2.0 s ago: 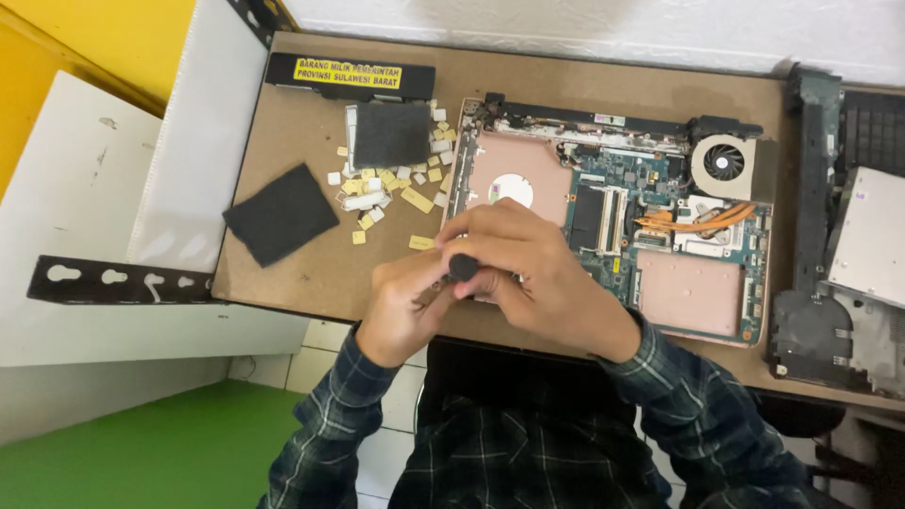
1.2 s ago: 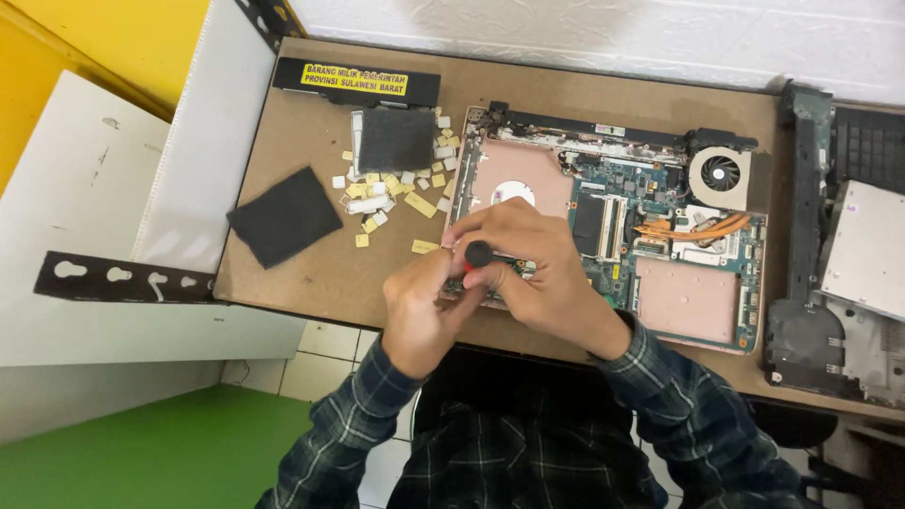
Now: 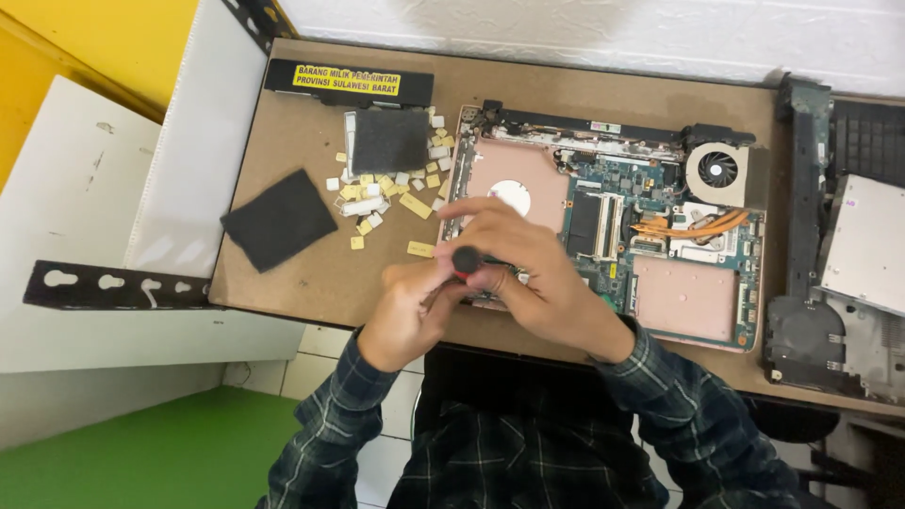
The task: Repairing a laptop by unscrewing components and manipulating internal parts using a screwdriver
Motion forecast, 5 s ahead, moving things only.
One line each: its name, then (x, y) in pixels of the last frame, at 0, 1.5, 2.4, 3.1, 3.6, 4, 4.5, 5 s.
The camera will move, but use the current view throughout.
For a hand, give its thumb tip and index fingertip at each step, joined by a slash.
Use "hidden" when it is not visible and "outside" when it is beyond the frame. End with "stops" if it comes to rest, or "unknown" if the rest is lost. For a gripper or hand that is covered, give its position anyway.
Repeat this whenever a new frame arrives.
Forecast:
red and black screwdriver: (464, 266) (461, 267) (463, 259) (471, 256) (470, 262) (476, 255) (477, 265) (483, 262)
left hand: (465, 284)/(476, 277) (501, 278)/(488, 267) (485, 282)/(457, 269) (464, 276)/(471, 239) (479, 282)/(465, 275) (482, 272)/(481, 255) (493, 281)/(467, 272) (473, 297)/(459, 279)
right hand: (462, 276)/(435, 268) (455, 270)/(432, 274) (448, 289)/(433, 240) (467, 257)/(425, 222) (466, 283)/(428, 235) (471, 281)/(437, 222) (462, 266)/(443, 242) (484, 254)/(460, 231)

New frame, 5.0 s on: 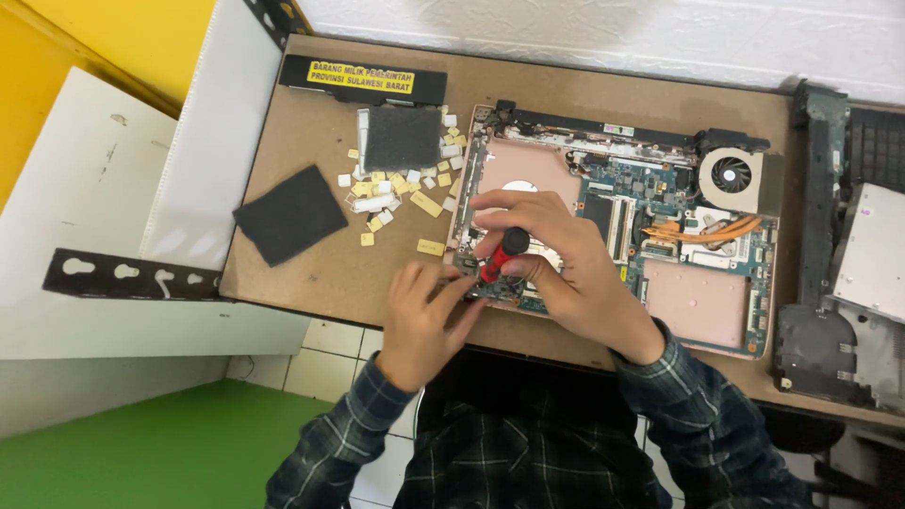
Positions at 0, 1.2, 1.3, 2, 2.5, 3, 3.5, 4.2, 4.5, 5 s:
red and black screwdriver: (499, 260) (526, 271) (552, 269) (635, 241) (586, 237) (421, 203) (337, 191) (341, 192) (340, 193) (457, 220)
left hand: (483, 296)/(471, 277) (482, 289)/(473, 285) (466, 286)/(458, 288) (411, 312)/(411, 312) (416, 287)/(405, 247) (434, 217)/(438, 213) (337, 197)/(343, 180) (340, 196)/(342, 181) (338, 198)/(342, 184) (470, 236)/(468, 206)
right hand: (500, 252)/(477, 228) (540, 276)/(522, 243) (565, 277)/(557, 240) (657, 249)/(659, 211) (581, 242)/(577, 205) (515, 261)/(502, 215) (411, 340)/(403, 311) (414, 344)/(412, 309) (461, 312)/(442, 288) (542, 236)/(525, 225)

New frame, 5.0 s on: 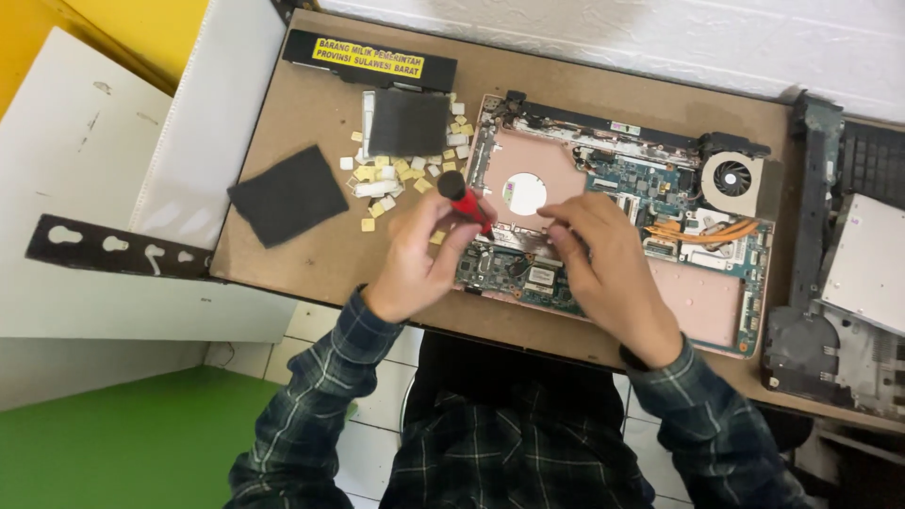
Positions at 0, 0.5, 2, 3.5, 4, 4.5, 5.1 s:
red and black screwdriver: (471, 206) (454, 210) (473, 221) (504, 202) (508, 211) (504, 212) (507, 200)
left hand: (483, 223)/(483, 193) (467, 227)/(466, 203) (481, 236)/(482, 220) (516, 228)/(488, 234) (514, 241)/(509, 226) (499, 238)/(489, 244) (518, 223)/(498, 220)
right hand: (554, 227)/(537, 216) (558, 202)/(538, 189) (555, 207)/(538, 191) (503, 202)/(492, 183) (516, 207)/(486, 212) (494, 214)/(466, 199) (503, 203)/(486, 193)

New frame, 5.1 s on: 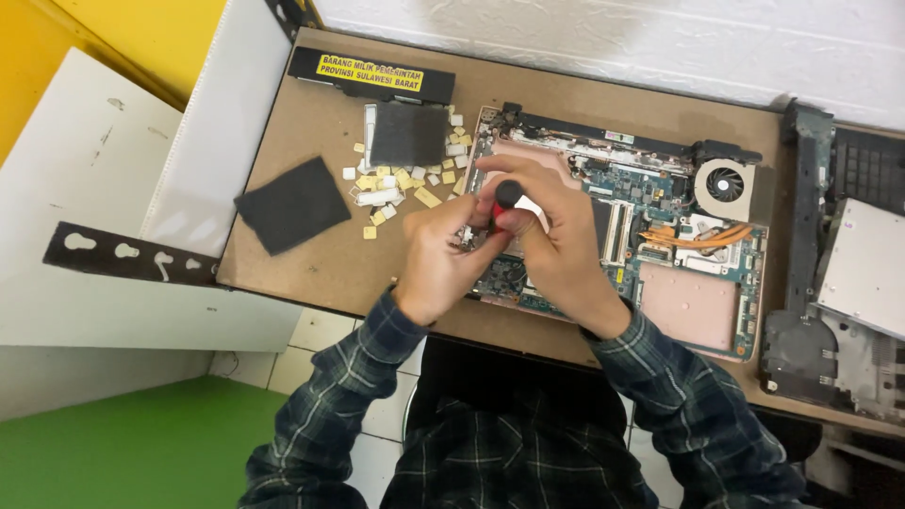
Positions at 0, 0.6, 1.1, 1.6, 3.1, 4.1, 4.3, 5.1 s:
red and black screwdriver: (503, 206) (505, 209) (498, 215) (487, 223) (517, 215) (509, 214) (505, 205) (510, 213)
left hand: (514, 229)/(495, 227) (519, 239)/(509, 226) (516, 243)/(506, 232) (510, 255)/(506, 234) (522, 251)/(531, 216) (524, 237)/(509, 223) (514, 223)/(484, 239) (514, 226)/(488, 244)
right hand: (498, 208)/(482, 199) (508, 215)/(477, 195) (501, 214)/(462, 190) (478, 209)/(467, 209) (526, 196)/(486, 166) (498, 234)/(486, 197) (507, 201)/(495, 205) (500, 210)/(487, 197)

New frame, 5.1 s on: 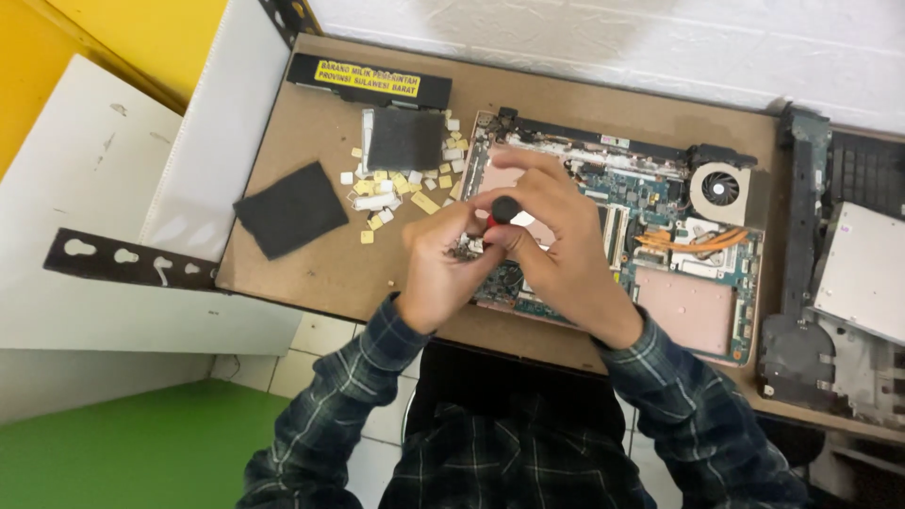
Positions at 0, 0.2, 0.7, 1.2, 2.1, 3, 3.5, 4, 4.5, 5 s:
red and black screwdriver: (499, 219) (501, 217) (487, 211) (455, 204) (482, 222) (492, 233) (511, 220) (513, 214) (507, 212) (502, 222)
left hand: (506, 231)/(479, 249) (517, 252)/(509, 228) (513, 230)/(490, 228) (480, 221)/(463, 214) (489, 241)/(488, 234) (500, 247)/(484, 256) (520, 235)/(505, 231) (524, 239)/(514, 229) (517, 227)/(487, 238) (520, 245)/(506, 242)
right hand: (488, 217)/(475, 204) (502, 206)/(490, 214) (509, 216)/(485, 184) (505, 266)/(503, 260) (511, 254)/(501, 250) (513, 236)/(478, 232) (509, 208)/(485, 215) (523, 199)/(486, 190) (494, 221)/(504, 206) (498, 225)/(475, 208)

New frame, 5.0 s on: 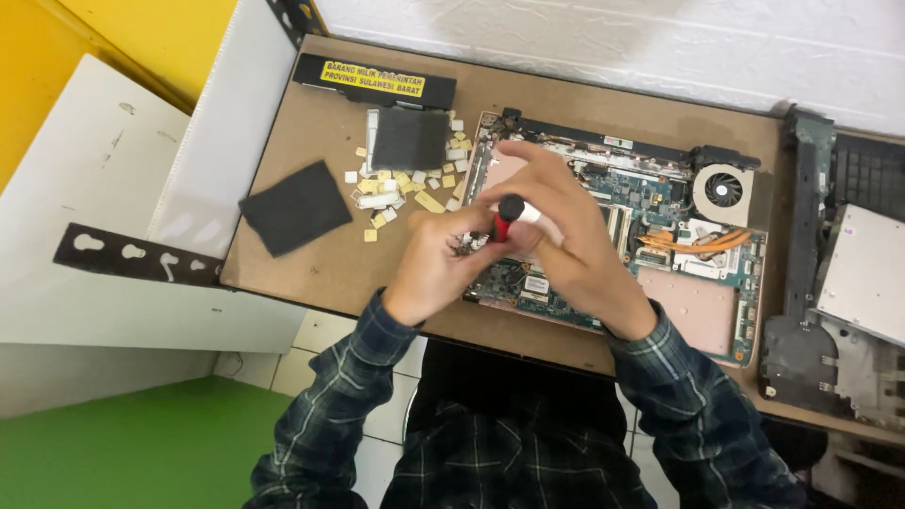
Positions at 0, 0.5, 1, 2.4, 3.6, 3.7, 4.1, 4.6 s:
red and black screwdriver: (505, 221) (507, 219) (511, 220) (501, 221) (624, 198) (619, 199) (621, 204) (626, 211)
left hand: (523, 244)/(509, 240) (515, 243)/(527, 207) (511, 242)/(512, 227) (511, 248)/(516, 222) (492, 256)/(487, 256) (490, 255)/(485, 255) (489, 247)/(484, 248) (417, 279)/(416, 278)
right hand: (502, 223)/(478, 206) (506, 227)/(477, 184) (494, 239)/(472, 176) (506, 226)/(481, 178) (645, 200)/(636, 166) (641, 201)/(629, 167) (642, 205)/(625, 172) (651, 213)/(635, 177)

